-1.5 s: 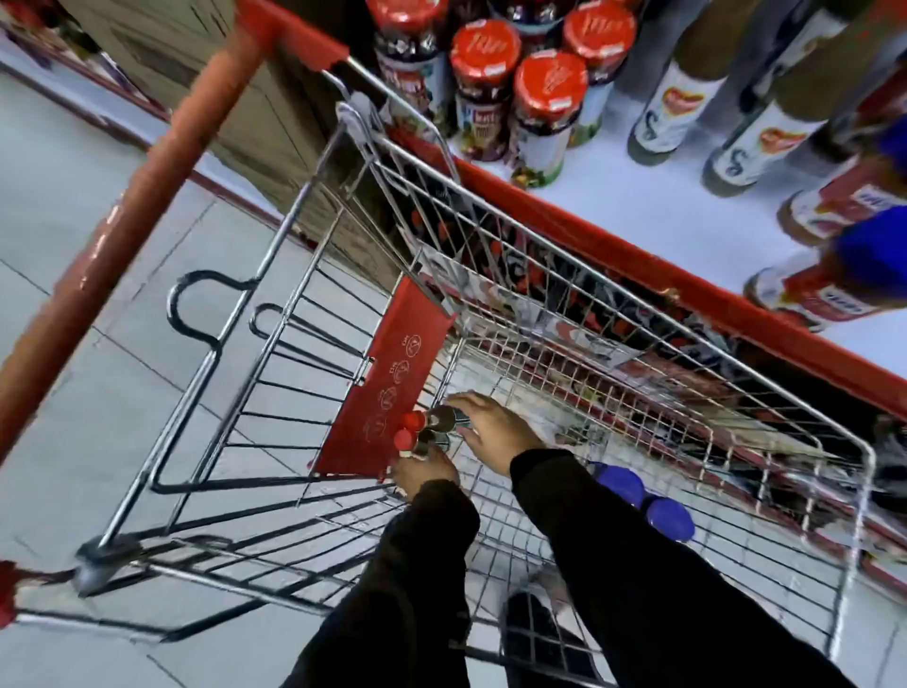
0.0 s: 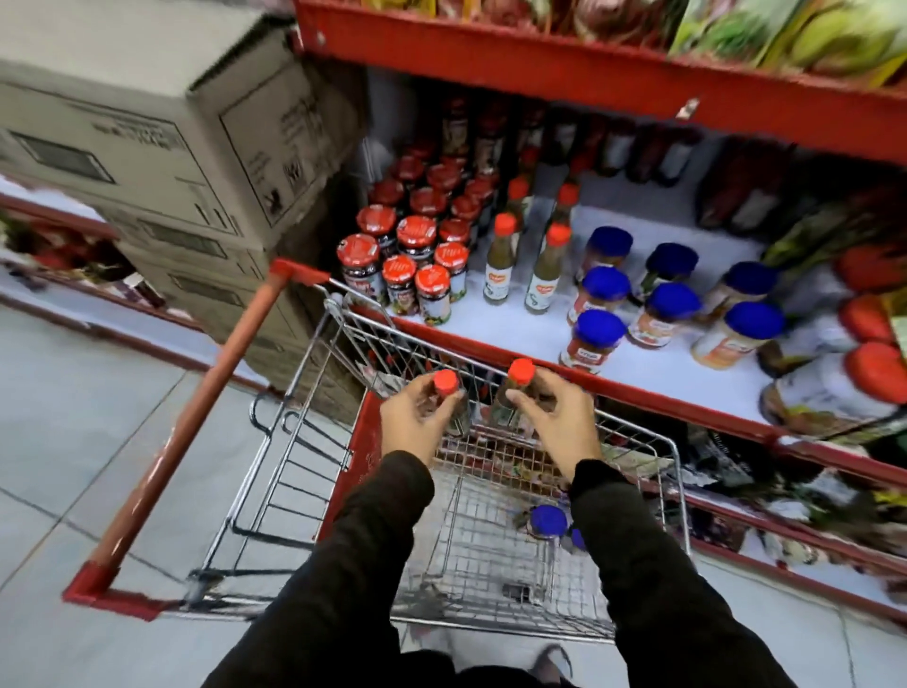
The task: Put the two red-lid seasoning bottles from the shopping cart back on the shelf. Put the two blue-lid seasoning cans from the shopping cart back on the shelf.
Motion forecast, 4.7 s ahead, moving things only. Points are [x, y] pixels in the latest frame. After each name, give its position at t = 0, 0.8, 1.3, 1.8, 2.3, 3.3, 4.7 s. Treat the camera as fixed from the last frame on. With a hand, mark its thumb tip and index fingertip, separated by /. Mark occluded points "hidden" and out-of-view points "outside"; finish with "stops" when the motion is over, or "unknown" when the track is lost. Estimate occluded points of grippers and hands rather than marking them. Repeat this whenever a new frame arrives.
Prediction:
red-lid green sauce bottle: [452, 403] [487, 304] stops
red-lid green sauce bottle: [512, 396] [542, 316] stops
blue-lid jar with dark contents: [543, 522] [543, 522] [543, 522] [543, 522] [552, 519] [573, 498] [670, 356]
blue-lid jar with orange label: [575, 539] [575, 539] [575, 539] [575, 539] [590, 534] [641, 516] [741, 378]
left hand: [463, 394]/[450, 380] [499, 290]/[493, 275] [503, 303]/[479, 275] [543, 436]/[530, 403] [536, 530]/[539, 495] [584, 514]/[553, 478] [691, 371]/[661, 337]
right hand: [508, 394]/[517, 371] [538, 308]/[550, 296] [543, 326]/[556, 302] [573, 461]/[586, 427] [603, 558]/[604, 526] [621, 531]/[644, 511] [746, 394]/[765, 370]

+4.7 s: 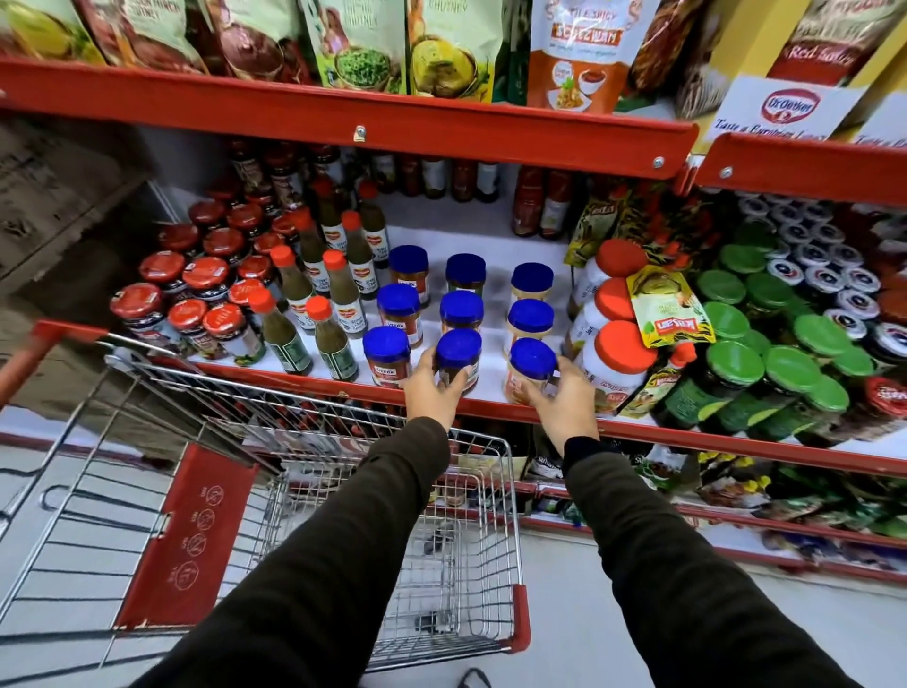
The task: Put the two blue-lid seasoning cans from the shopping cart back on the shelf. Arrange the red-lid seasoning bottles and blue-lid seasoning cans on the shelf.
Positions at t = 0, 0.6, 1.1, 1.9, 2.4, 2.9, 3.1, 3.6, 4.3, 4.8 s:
left hand: [469, 371]/[445, 343] [371, 362]/[346, 322] [277, 323]/[263, 292] [271, 327]/[267, 300] [272, 326]/[253, 314] [268, 326]/[253, 316] [269, 325]/[253, 308] [332, 350]/[324, 329] [422, 344]/[441, 347] [425, 363]/[431, 358]
right hand: [520, 385]/[539, 360] [435, 360]/[466, 313] [304, 329]/[333, 304] [303, 327]/[324, 303] [305, 336]/[312, 317] [308, 336]/[323, 319] [304, 340]/[323, 313] [424, 336]/[442, 324] [487, 334]/[472, 342] [499, 359]/[485, 360]

